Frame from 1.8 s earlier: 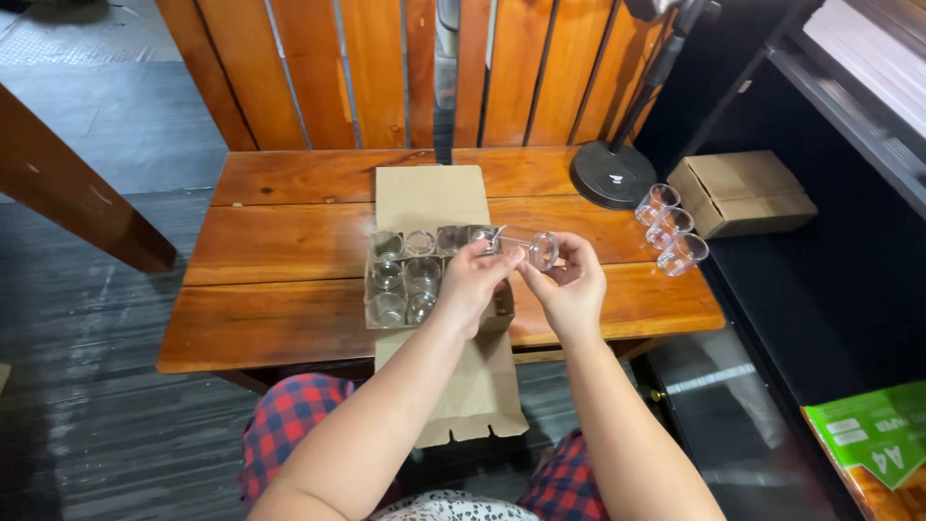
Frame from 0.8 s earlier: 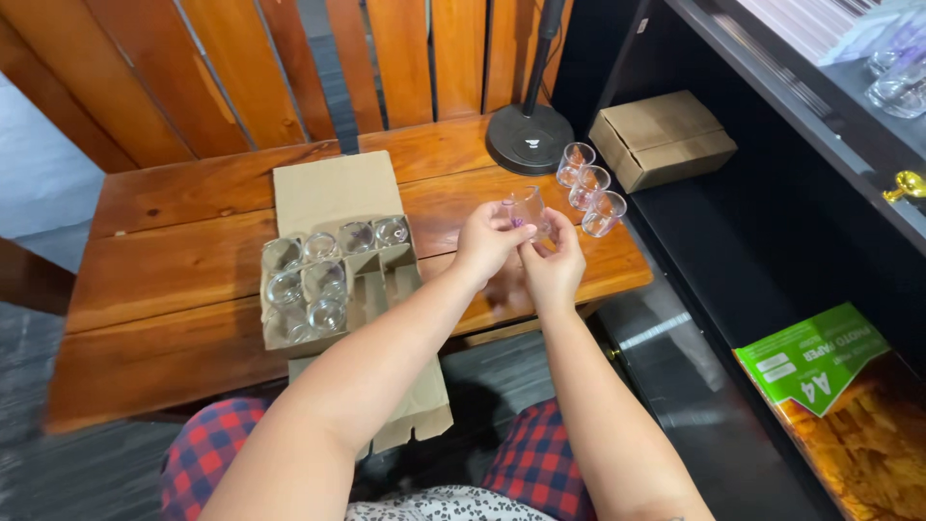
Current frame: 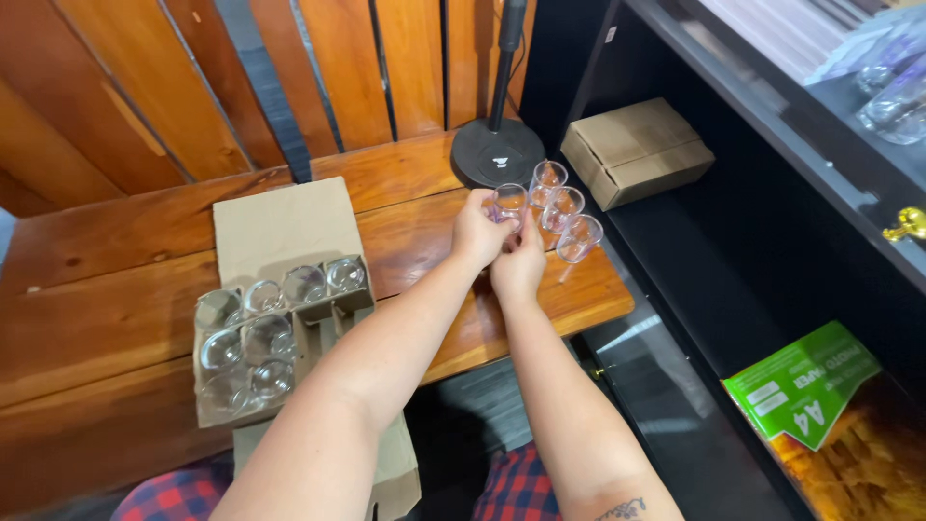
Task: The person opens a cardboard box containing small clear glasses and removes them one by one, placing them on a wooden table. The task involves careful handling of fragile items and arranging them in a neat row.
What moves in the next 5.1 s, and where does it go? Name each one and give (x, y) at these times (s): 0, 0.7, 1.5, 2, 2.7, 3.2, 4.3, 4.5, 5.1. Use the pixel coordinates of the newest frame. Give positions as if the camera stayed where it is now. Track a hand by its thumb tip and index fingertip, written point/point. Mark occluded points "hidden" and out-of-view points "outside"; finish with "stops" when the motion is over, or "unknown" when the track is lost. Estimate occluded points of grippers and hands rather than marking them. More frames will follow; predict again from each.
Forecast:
small clear shot glass: (271, 381) (271, 381) (271, 381) (271, 381) (271, 381) hidden (265, 385) (262, 384) (263, 362)
left hand: (516, 225)/(494, 195) (526, 219)/(506, 192) (526, 216)/(507, 190) (510, 233)/(495, 213) (376, 288)/(368, 272) (277, 349)/(270, 332) (251, 413)/(254, 372) (248, 414)/(250, 370) (242, 391)/(243, 350)
right hand: (491, 236)/(529, 208) (494, 240)/(535, 204) (498, 239)/(536, 206) (489, 237)/(522, 215) (359, 286)/(372, 261) (276, 340)/(279, 328) (264, 420)/(271, 370) (264, 419)/(270, 370) (252, 397)/(265, 341)

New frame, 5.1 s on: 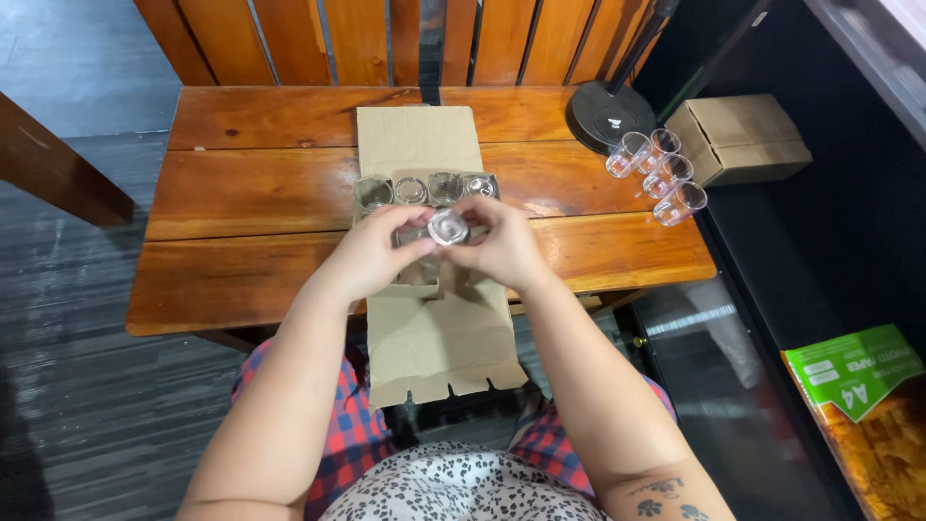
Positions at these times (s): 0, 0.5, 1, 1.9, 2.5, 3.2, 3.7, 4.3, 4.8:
small clear shot glass: (447, 229) (521, 194) (586, 199) (627, 202) (636, 182) (638, 176) stops
left hand: (435, 245)/(432, 216) (533, 207)/(520, 202) (609, 220)/(581, 188) (643, 222)/(629, 190) (649, 203)/(631, 176) (648, 197)/(628, 180) (640, 197)/(625, 179) (625, 213)/(621, 205) (518, 214)/(517, 195)
right hand: (436, 254)/(448, 213) (516, 220)/(554, 184) (593, 224)/(621, 198) (634, 216)/(654, 207) (641, 203)/(665, 193) (624, 203)/(658, 188) (623, 203)/(659, 188) (619, 207)/(627, 202) (505, 209)/(520, 192)

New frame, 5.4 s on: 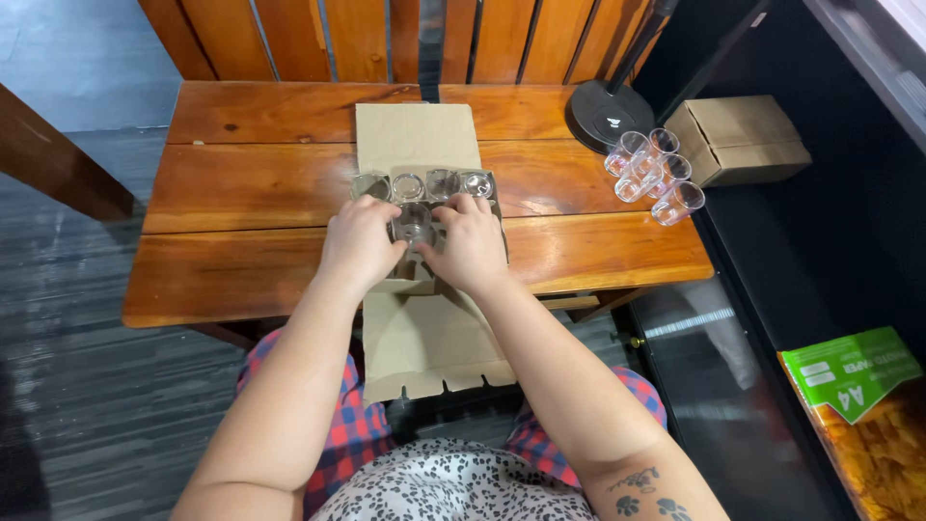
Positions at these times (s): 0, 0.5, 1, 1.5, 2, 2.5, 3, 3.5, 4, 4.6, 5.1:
small clear shot glass: (414, 224) (415, 222) (416, 221) (458, 187) (604, 187) (653, 207) (649, 204) stops
left hand: (401, 247)/(398, 217) (402, 245)/(395, 212) (401, 244)/(398, 213) (453, 217)/(447, 166) (605, 211)/(600, 162) (664, 225)/(659, 193) (661, 222)/(649, 189) (667, 220)/(652, 188) (664, 218)/(647, 194) (656, 227)/(637, 205) (611, 242)/(605, 224)
right hand: (424, 250)/(436, 218) (418, 247)/(433, 216) (416, 247)/(433, 219) (450, 214)/(470, 177) (597, 208)/(632, 181) (661, 220)/(687, 212) (655, 218)/(680, 209) (662, 216)/(684, 209) (658, 215)/(682, 206) (665, 224)/(689, 219) (635, 206)/(644, 201)

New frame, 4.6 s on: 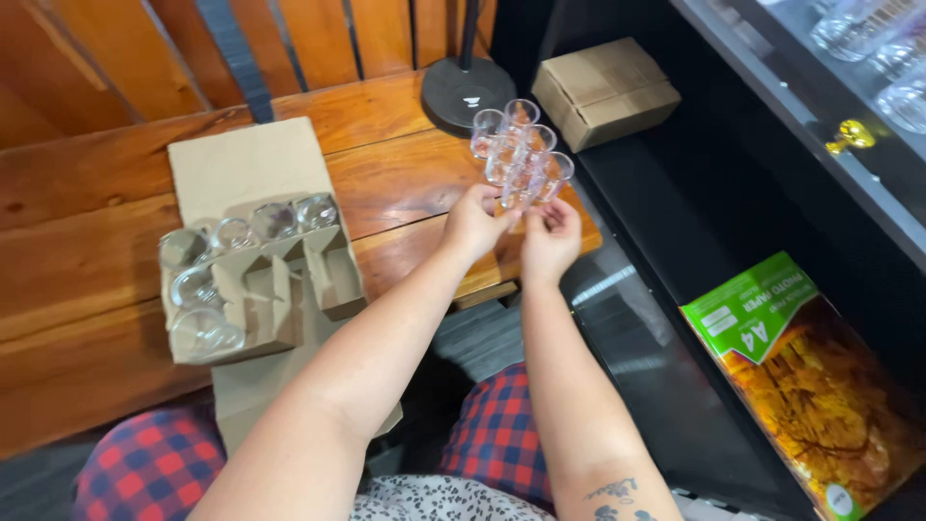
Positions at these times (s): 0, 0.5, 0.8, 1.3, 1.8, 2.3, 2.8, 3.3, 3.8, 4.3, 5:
small clear shot glass: (205, 333) (205, 333) (205, 333) (194, 326) (206, 320) (200, 318) (214, 266) (386, 210) (534, 219) (560, 213) (561, 203)
left hand: (521, 214)/(500, 194) (451, 254)/(445, 233) (288, 282)/(282, 263) (146, 363)/(144, 328) (150, 364)/(148, 328) (140, 360)/(136, 326) (152, 313)/(141, 264) (357, 238)/(346, 193) (519, 228)/(515, 205) (559, 239)/(552, 208) (563, 246)/(548, 200)
right hand: (531, 208)/(552, 198) (474, 206)/(482, 198) (329, 241)/(331, 232) (200, 341)/(180, 316) (209, 345)/(201, 308) (200, 351)/(197, 309) (193, 313)/(181, 258) (370, 249)/(386, 194) (512, 236)/(543, 203) (545, 222)/(576, 201) (542, 216)/(574, 194)

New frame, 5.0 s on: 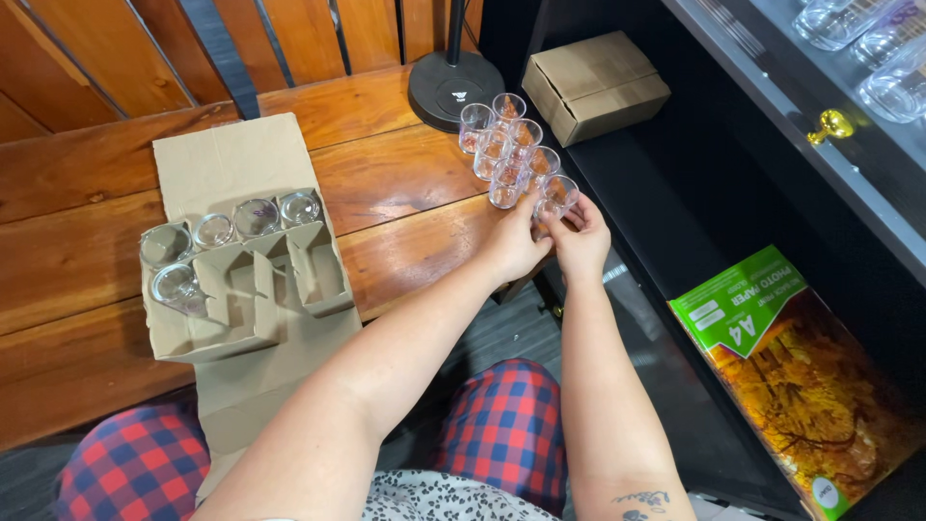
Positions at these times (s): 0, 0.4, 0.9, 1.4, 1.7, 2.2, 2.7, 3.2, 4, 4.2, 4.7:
small clear shot glass: (256, 217) (256, 217) (256, 217) (256, 217) (251, 214) (247, 214) (248, 213) (232, 190) (386, 208) (439, 207) (502, 207)
left hand: (555, 241)/(540, 195) (544, 261)/(529, 218) (439, 262)/(429, 220) (239, 238)/(231, 219) (229, 234)/(225, 209) (224, 236)/(223, 207) (238, 238)/(231, 206) (214, 226)/(195, 174) (386, 236)/(376, 187) (436, 233)/(429, 187) (502, 227)/(489, 196)
right hand: (535, 211)/(567, 188) (573, 234)/(589, 209) (431, 226)/(431, 209) (286, 221)/(291, 204) (262, 228)/(261, 199) (247, 232)/(250, 203) (230, 243)/(249, 205) (231, 217)/(236, 167) (371, 239)/(402, 191) (426, 232)/(461, 193) (494, 223)/(524, 200)

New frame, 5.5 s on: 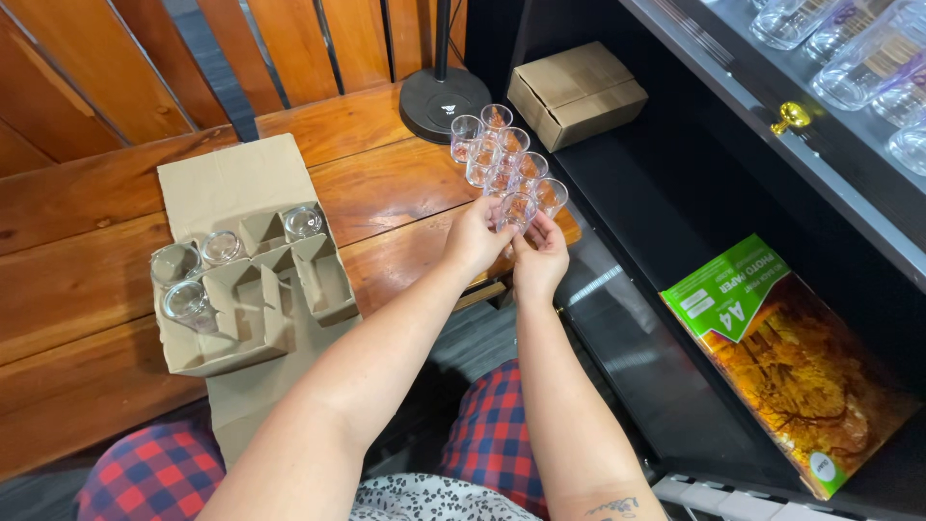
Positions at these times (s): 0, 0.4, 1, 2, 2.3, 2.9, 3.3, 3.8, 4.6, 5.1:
small clear shot glass: (302, 223) (302, 223) (302, 223) (299, 223) (301, 222) (298, 222) (301, 214) (304, 183) (386, 170) (419, 161)
left hand: (518, 230)/(502, 202) (518, 233)/(498, 205) (394, 237)/(384, 215) (274, 243)/(272, 226) (273, 243)/(273, 226) (266, 245)/(273, 227) (264, 230)/(267, 218) (272, 180)/(259, 195) (398, 193)/(369, 165) (436, 177)/(413, 156)
right hand: (509, 226)/(536, 209) (512, 233)/(538, 215) (471, 226)/(476, 218) (293, 241)/(296, 218) (290, 240)/(292, 216) (281, 240)/(283, 215) (271, 237)/(275, 198) (285, 199)/(306, 157) (383, 201)/(405, 178) (413, 195)/(437, 165)

